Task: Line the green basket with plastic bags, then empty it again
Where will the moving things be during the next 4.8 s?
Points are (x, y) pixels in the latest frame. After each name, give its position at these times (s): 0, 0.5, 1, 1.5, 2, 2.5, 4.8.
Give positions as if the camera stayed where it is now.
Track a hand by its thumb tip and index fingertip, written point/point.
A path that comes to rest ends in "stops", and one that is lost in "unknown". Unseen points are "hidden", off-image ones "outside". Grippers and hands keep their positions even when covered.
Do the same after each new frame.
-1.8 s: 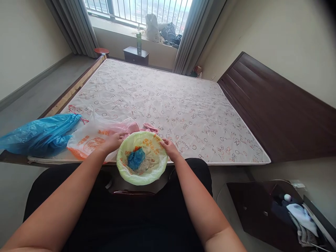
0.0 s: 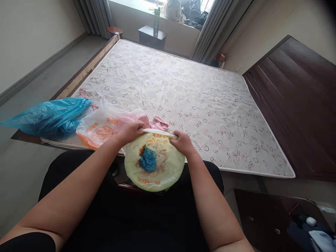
green plastic basket: (154, 160) (160, 149) (161, 140) (163, 138) (164, 136) (162, 138) (160, 150)
white plastic bag with trash: (154, 159) (158, 148) (159, 139) (161, 137) (161, 135) (160, 136) (162, 147)
left hand: (147, 133)/(140, 133) (135, 123)/(138, 121) (138, 116)/(143, 124) (145, 130)/(143, 129) (141, 124)/(138, 126) (148, 147)/(138, 154) (146, 130)/(145, 133)
right hand: (171, 140)/(174, 140) (177, 133)/(179, 135) (179, 132)/(181, 133) (182, 130)/(185, 133) stops

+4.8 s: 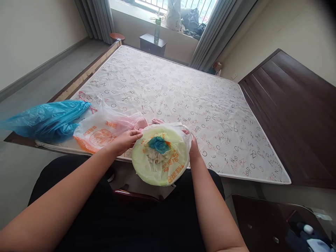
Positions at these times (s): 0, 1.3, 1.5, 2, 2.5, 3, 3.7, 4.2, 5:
green plastic basket: (160, 155) (159, 153) (160, 151) (161, 147) (161, 148) (157, 150) (163, 143) (164, 142) (166, 144)
white plastic bag with trash: (161, 153) (160, 151) (160, 150) (160, 147) (162, 148) (157, 150) (162, 144) (163, 143) (165, 144)
left hand: (145, 135)/(144, 137) (143, 137)/(138, 136) (141, 143)/(137, 140) (142, 143)/(138, 142) (143, 143)/(142, 136) (140, 128)/(139, 128) (133, 119)/(136, 129) (146, 136)/(141, 137) (148, 133)/(144, 132)

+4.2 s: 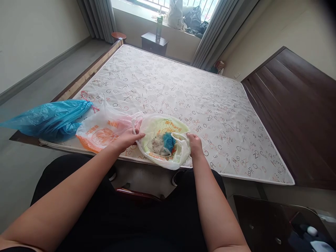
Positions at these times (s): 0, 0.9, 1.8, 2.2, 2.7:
green plastic basket: (165, 141) (168, 144) (154, 149) stops
white plastic bag with trash: (164, 142) (167, 144) (169, 145) (168, 149) (168, 165)
left hand: (147, 135)/(143, 137) (149, 132)/(146, 131) (133, 116)/(132, 120) (121, 107)/(134, 105) (160, 154)/(161, 160)
right hand: (187, 134)/(189, 137) (186, 139)/(189, 133) (221, 153)/(224, 143) (217, 150)/(221, 148) (167, 158)/(161, 140)

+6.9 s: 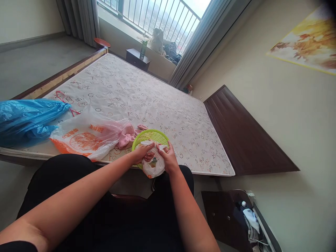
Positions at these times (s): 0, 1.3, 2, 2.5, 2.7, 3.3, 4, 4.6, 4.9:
white plastic bag with trash: (153, 160) (151, 157) (152, 158) (153, 158) (154, 157) (158, 154) (157, 148) stops
right hand: (158, 149)/(167, 140) (155, 160)/(150, 161) (157, 155)/(157, 151) unknown

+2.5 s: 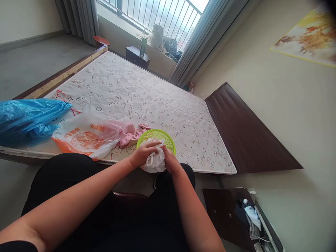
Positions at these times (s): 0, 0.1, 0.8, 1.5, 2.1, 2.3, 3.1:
white plastic bag with trash: (154, 157) (155, 155) (160, 153) (158, 146) (157, 147) (156, 148) (145, 131)
left hand: (157, 155)/(158, 155) (157, 156)/(161, 156) (151, 162)/(157, 162) (143, 158)/(150, 160) (141, 159)/(151, 157) (148, 161)/(155, 155) (141, 141)/(151, 138)

